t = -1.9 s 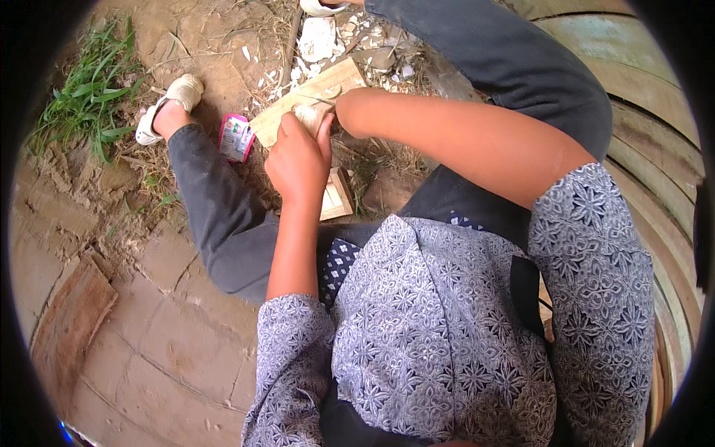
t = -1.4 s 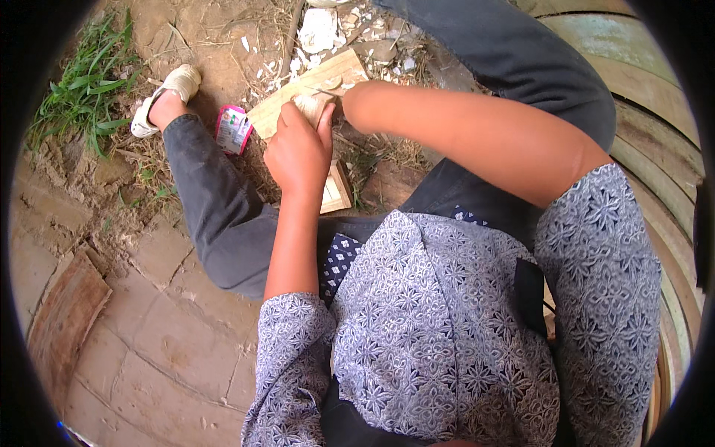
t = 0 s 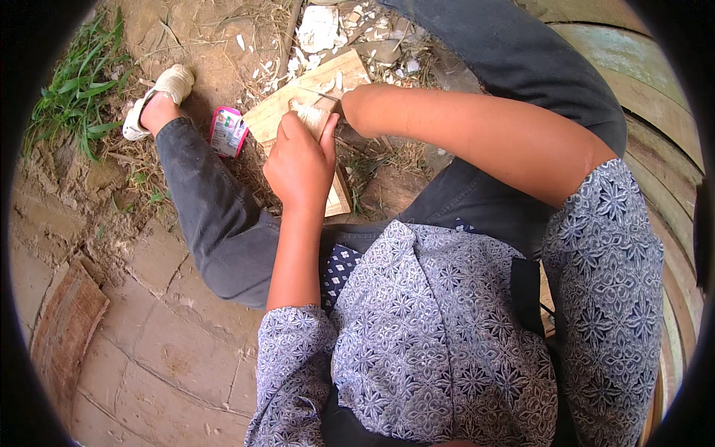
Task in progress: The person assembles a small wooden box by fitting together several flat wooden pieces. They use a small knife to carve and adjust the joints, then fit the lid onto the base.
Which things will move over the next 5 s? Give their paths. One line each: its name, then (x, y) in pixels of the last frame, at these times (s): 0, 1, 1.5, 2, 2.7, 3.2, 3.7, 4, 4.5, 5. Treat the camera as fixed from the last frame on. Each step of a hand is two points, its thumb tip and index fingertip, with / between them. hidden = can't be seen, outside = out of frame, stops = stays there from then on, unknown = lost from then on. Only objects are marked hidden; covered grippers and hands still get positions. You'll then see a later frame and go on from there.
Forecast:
small carving knife: (328, 97) (338, 96) (335, 97) (335, 97) (332, 96) (337, 91) (353, 106) (341, 110) (327, 94) (332, 104)
right hand: (371, 123)/(370, 119) (383, 117)/(386, 117) (374, 122)/(372, 116) (385, 121)/(383, 119) (383, 120)/(381, 117) (364, 108)/(358, 96) (383, 123)/(368, 107) (379, 130)/(361, 112) (357, 107)/(348, 96) (371, 126)/(357, 110)

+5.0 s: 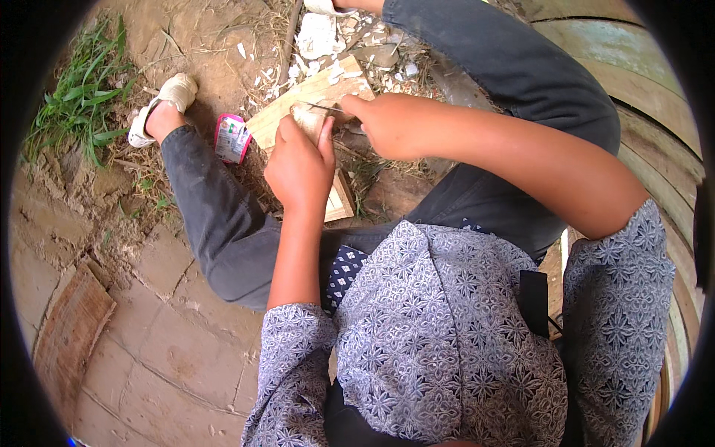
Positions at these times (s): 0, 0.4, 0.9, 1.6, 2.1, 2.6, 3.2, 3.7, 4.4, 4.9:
small carving knife: (333, 110) (320, 104) (304, 105) (322, 104) (321, 103) (344, 91) (335, 98) (331, 103) (342, 99) (325, 104)
left hand: (330, 122)/(295, 134) (320, 118)/(285, 132) (325, 121)/(290, 133) (327, 119)/(291, 133) (322, 116)/(289, 134) (316, 119)/(283, 133) (328, 120)/(294, 133) (329, 118)/(293, 130) (320, 116)/(287, 131) (327, 122)/(292, 133)
right hand: (371, 131)/(358, 115) (365, 127)/(344, 108) (349, 120)/(327, 99) (363, 121)/(343, 102) (365, 122)/(343, 102) (370, 110)/(353, 93) (365, 108)/(348, 93) (368, 122)/(355, 106) (368, 115)/(349, 98) (356, 120)/(349, 109)

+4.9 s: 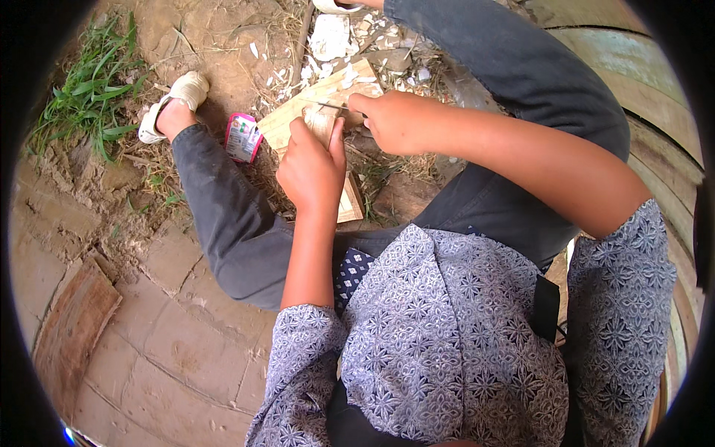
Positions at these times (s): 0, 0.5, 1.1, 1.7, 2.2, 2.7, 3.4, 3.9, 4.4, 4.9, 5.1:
small carving knife: (338, 107) (335, 103) (343, 103) (338, 105) (363, 94) (342, 100) (333, 99) (346, 103) (346, 108) (337, 101) (333, 101)
small pale wooden block: (322, 122) (312, 118) (306, 122) (315, 120) stops
left hand: (340, 124)/(305, 135) (332, 117)/(298, 132) (323, 116)/(292, 130) (334, 120)/(300, 133) (334, 122)/(299, 132) (340, 122)/(304, 129) (340, 122)/(303, 130) (342, 123)/(306, 130) (340, 125)/(304, 132) (331, 116)/(297, 128) (335, 120)/(299, 130)
right hand: (369, 124)/(362, 112) (378, 122)/(356, 105) (373, 117)/(352, 100) (380, 126)/(356, 104) (382, 110)/(369, 97) (366, 117)/(354, 98) (363, 114)/(347, 96) (375, 121)/(361, 102) (372, 125)/(363, 107) (374, 122)/(356, 101) (378, 122)/(362, 106)

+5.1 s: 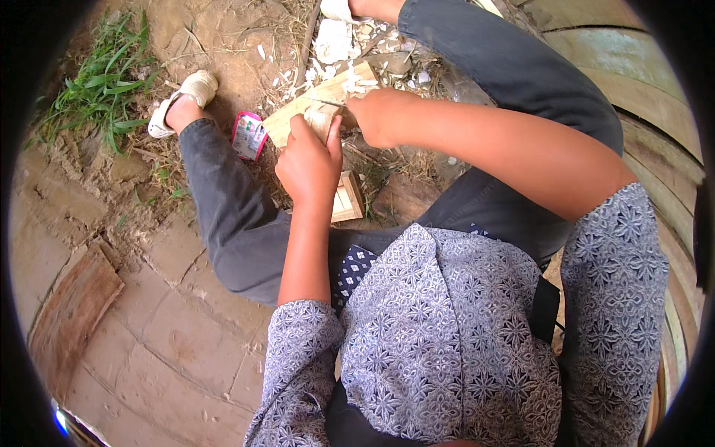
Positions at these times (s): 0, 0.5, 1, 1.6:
small carving knife: (335, 104) (329, 98) (348, 107) (358, 99)
right hand: (378, 124)/(363, 109) (362, 120)/(362, 116) (384, 125)/(378, 117) (389, 118)/(377, 108)

